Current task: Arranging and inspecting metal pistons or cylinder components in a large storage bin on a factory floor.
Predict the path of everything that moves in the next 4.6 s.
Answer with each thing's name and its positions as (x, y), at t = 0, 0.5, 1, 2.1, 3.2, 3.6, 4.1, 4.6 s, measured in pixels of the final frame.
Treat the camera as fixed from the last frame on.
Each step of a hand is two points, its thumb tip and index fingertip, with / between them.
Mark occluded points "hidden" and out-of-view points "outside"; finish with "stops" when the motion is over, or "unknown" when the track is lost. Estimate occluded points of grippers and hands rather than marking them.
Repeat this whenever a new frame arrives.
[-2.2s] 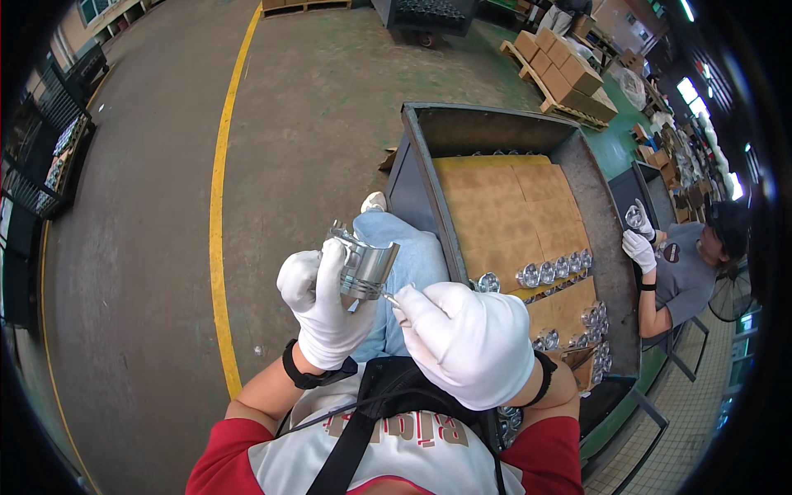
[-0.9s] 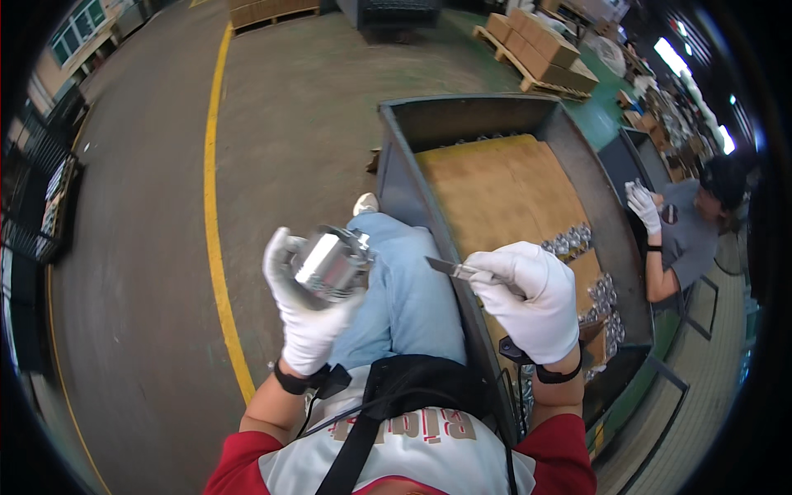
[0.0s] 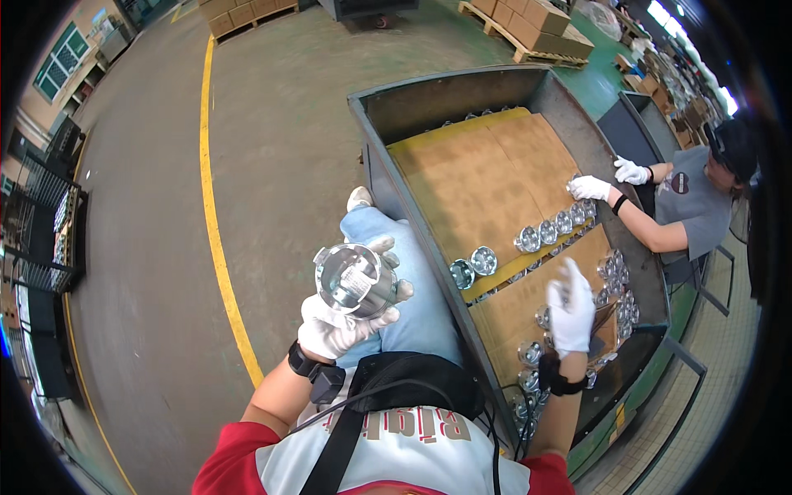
silver metal piston: (354, 278) (413, 251) (481, 254) (506, 248) stops
silver metal piston: hidden hidden hidden (481, 259) (398, 251) (383, 251) (356, 266) (355, 271)
left hand: (341, 316)/(383, 243) (371, 287)/(372, 219) (328, 315)/(328, 280) (377, 297)/(386, 262) (405, 304)/(382, 217) (327, 254)/(390, 249) (308, 271)/(356, 227) (332, 302)/(319, 225)
right hand: (555, 290)/(567, 266) (440, 255)/(430, 231) (482, 264)/(482, 264) (483, 279)/(479, 250) (427, 247)/(405, 242) (403, 260)/(388, 244) (370, 288)/(376, 238) (378, 292)/(382, 238)

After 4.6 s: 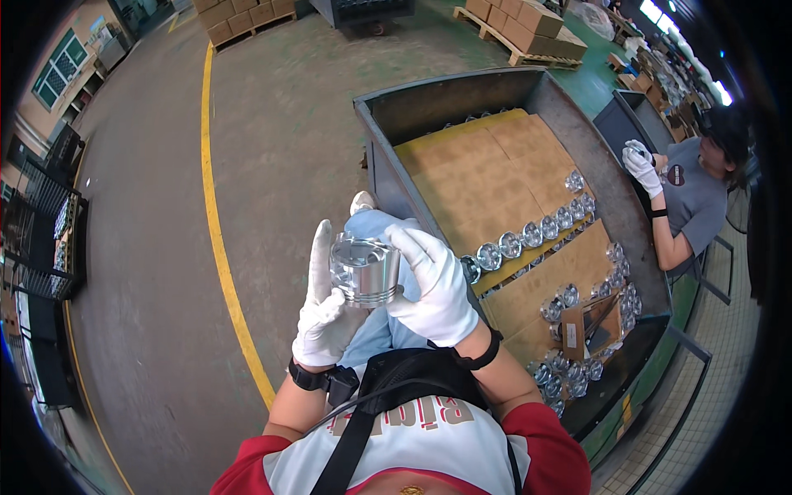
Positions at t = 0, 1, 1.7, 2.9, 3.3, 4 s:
silver metal piston: (364, 270) (358, 263) (353, 256) (355, 288) (386, 278) (452, 211)
left hand: (343, 302)/(324, 226) (330, 273)/(374, 254) (305, 266)/(364, 241) (352, 316)/(337, 237) (370, 314)/(358, 239) (329, 302)/(327, 266)
right hand: (387, 291)/(391, 235) (366, 298)/(358, 262) (378, 274)/(375, 224) (399, 325)/(411, 253) (416, 290)/(430, 259) (450, 216)/(455, 214)

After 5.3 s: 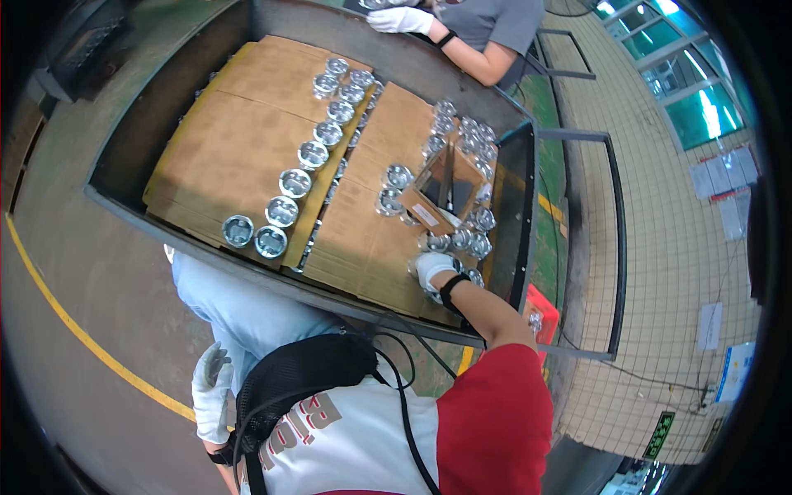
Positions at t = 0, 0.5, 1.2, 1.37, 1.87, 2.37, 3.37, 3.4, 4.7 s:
silver metal piston: (422, 266) (228, 291) (180, 345) (183, 342) (190, 329) (181, 381) (172, 395) (172, 395) (161, 388)
left hand: (228, 370)/(217, 347) (245, 339)/(215, 291) (211, 358)/(188, 314) (219, 354)/(196, 312) (170, 346)/(188, 318) (163, 397)/(184, 312) (174, 425)/(155, 331) (176, 425)/(153, 333) (162, 410)/(168, 335)
right hand: (421, 272)/(420, 269) (293, 262)/(259, 254) (207, 292)/(203, 304) (216, 288)/(211, 307) (221, 283)/(208, 299) (222, 337)/(185, 333) (218, 368)/(166, 354) (218, 367)/(167, 353) (204, 368)/(156, 345)

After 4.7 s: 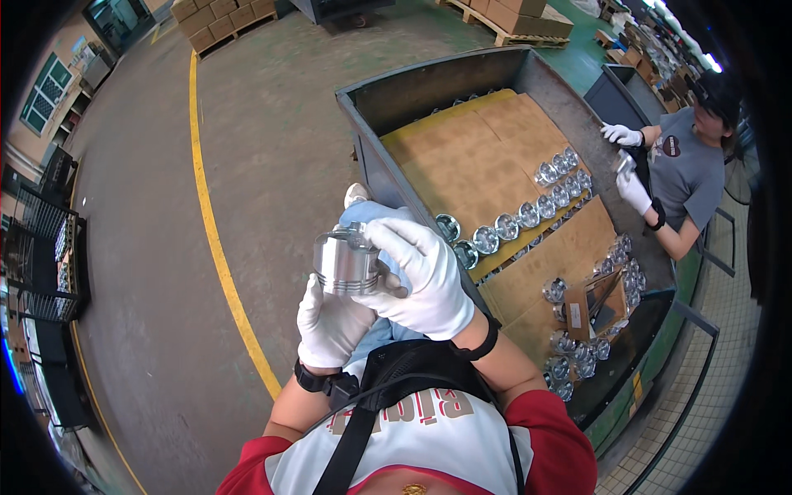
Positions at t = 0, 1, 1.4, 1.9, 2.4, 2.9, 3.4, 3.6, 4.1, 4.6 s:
silver metal piston: (346, 261) (334, 272) (339, 277) (335, 301) (386, 280) (477, 194) (460, 209) stops
silver metal piston: (554, 290) (554, 290) (554, 290) (554, 290) (554, 290) (554, 290) (554, 290) (554, 290) (538, 287) (524, 233)
left hand: (305, 279)/(357, 238) (366, 314)/(304, 241) (338, 315)/(341, 249) (319, 324)/(350, 245) (381, 318)/(361, 237) (353, 304)/(347, 265) (343, 294)/(343, 264) (331, 283)/(332, 261) (333, 292)/(336, 274) (382, 287)/(387, 255)
right hand: (372, 281)/(371, 232) (373, 288)/(372, 233) (364, 321)/(374, 252) (373, 336)/(380, 272) (396, 282)/(401, 256) (473, 197)/(478, 194) (458, 209)/(462, 210) (500, 250)/(500, 254) (523, 291)/(528, 286) (505, 266)/(505, 257)

